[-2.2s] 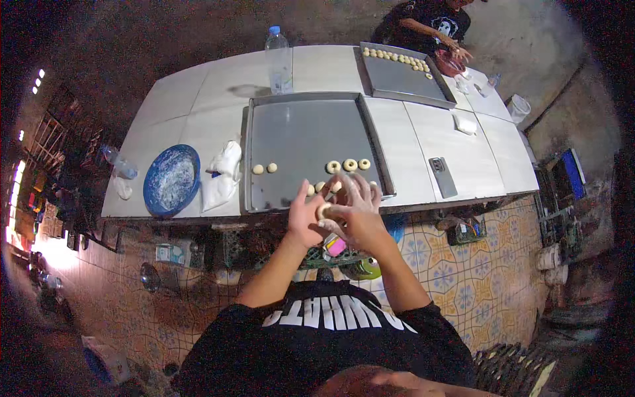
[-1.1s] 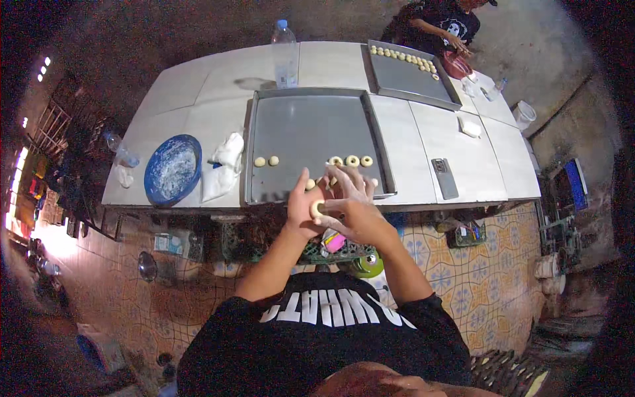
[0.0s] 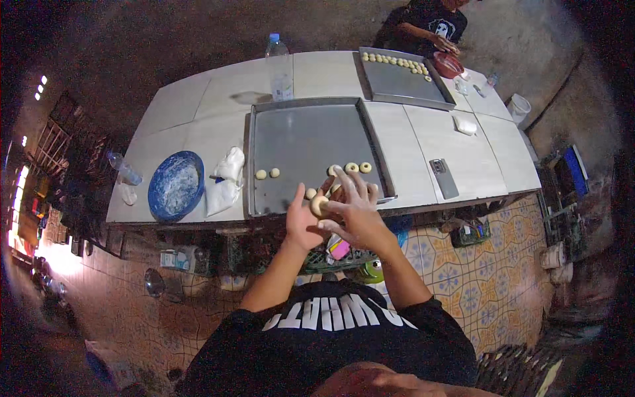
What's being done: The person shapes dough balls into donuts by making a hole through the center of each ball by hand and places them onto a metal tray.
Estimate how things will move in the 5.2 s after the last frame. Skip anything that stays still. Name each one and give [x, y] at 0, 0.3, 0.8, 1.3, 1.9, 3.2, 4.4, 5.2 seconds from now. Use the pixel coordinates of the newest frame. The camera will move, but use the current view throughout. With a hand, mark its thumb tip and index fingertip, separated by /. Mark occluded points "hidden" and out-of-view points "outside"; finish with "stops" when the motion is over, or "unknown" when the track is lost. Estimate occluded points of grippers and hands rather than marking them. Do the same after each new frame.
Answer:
pale dough ring: [319, 205] [313, 213] [312, 218] [316, 212] [323, 226] [324, 215] hidden hidden

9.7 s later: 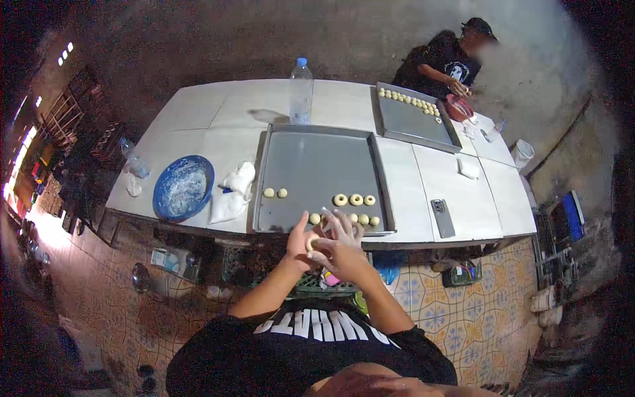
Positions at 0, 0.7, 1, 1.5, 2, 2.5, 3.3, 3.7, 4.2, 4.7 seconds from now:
pale dough ring: [314, 243] [314, 241] [313, 237] [315, 240] [317, 238] [322, 240] [322, 237] [321, 238] [321, 233] [322, 231]
left hand: [303, 211]/[331, 212] [304, 209]/[332, 212] [302, 205]/[332, 207] [303, 204]/[331, 205] [306, 204]/[335, 206] [308, 202]/[339, 205] [309, 198]/[340, 201] [310, 202]/[340, 205] stops
right hand: [311, 258]/[315, 245] [310, 254]/[315, 243] [311, 247]/[315, 237] [311, 247]/[317, 237] [314, 246]/[320, 237] stops

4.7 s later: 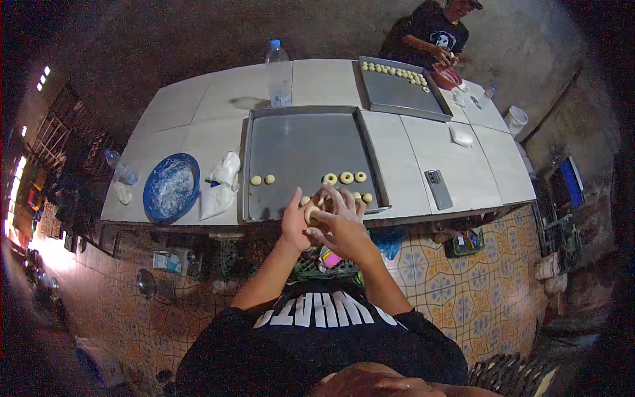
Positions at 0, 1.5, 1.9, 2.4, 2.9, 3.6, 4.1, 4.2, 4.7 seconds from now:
pale dough ring: [313, 214] [309, 215] [312, 225] [312, 224] [313, 223] [304, 216] [300, 214] [301, 223] [289, 209]
left hand: [296, 188]/[327, 189] [295, 188]/[323, 191] [293, 188]/[325, 190] [293, 188]/[323, 188] [294, 187]/[329, 189] [285, 185]/[316, 184] [281, 186]/[314, 183] [281, 186]/[314, 182] [272, 185]/[302, 180]
right hand: [309, 235]/[315, 221] [302, 236]/[312, 223] [308, 233]/[313, 224] [308, 236]/[312, 225] [310, 234]/[315, 221] [314, 229]/[317, 214] [300, 231]/[306, 220] [301, 227]/[303, 216] [290, 225]/[292, 214]

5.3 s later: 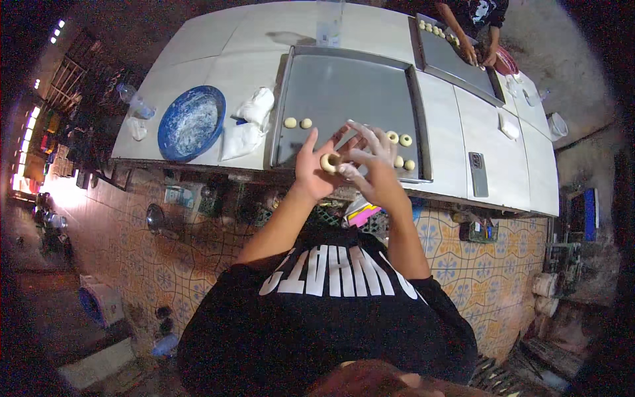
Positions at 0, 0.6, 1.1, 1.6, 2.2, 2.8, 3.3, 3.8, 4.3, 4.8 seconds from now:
left hand: [313, 127]/[348, 127] [318, 123]/[351, 124] [311, 125]/[346, 122] [310, 124]/[344, 120] [316, 125]/[348, 124] [316, 120]/[351, 116] [311, 121]/[346, 115] [310, 122]/[345, 114] [315, 124]/[350, 123] [316, 123]/[351, 123]
right hand: [338, 173]/[343, 161] [333, 172]/[341, 161] [324, 176]/[335, 163] [325, 172]/[335, 160] [332, 174]/[343, 160] [336, 177]/[344, 160] [347, 175]/[353, 153] [335, 183]/[344, 161] stops

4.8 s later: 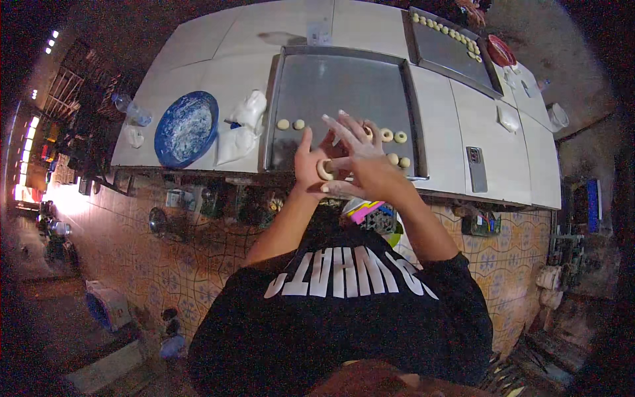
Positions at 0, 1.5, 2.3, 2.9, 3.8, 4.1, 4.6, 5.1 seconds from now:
pale dough ring: [325, 169] [343, 149] [343, 165] [341, 165] [340, 160] [336, 162] stops
left hand: [305, 126]/[341, 123] [327, 122]/[361, 121] [327, 128]/[360, 128] [324, 128]/[359, 126] [325, 132]/[359, 132] [322, 132]/[355, 130] stops
right hand: [327, 190]/[337, 168] [342, 180]/[350, 159] [343, 177]/[350, 163] [343, 186]/[347, 168] [337, 195]/[346, 170] [335, 192]/[343, 167] [331, 196]/[339, 174] [328, 193]/[337, 169]

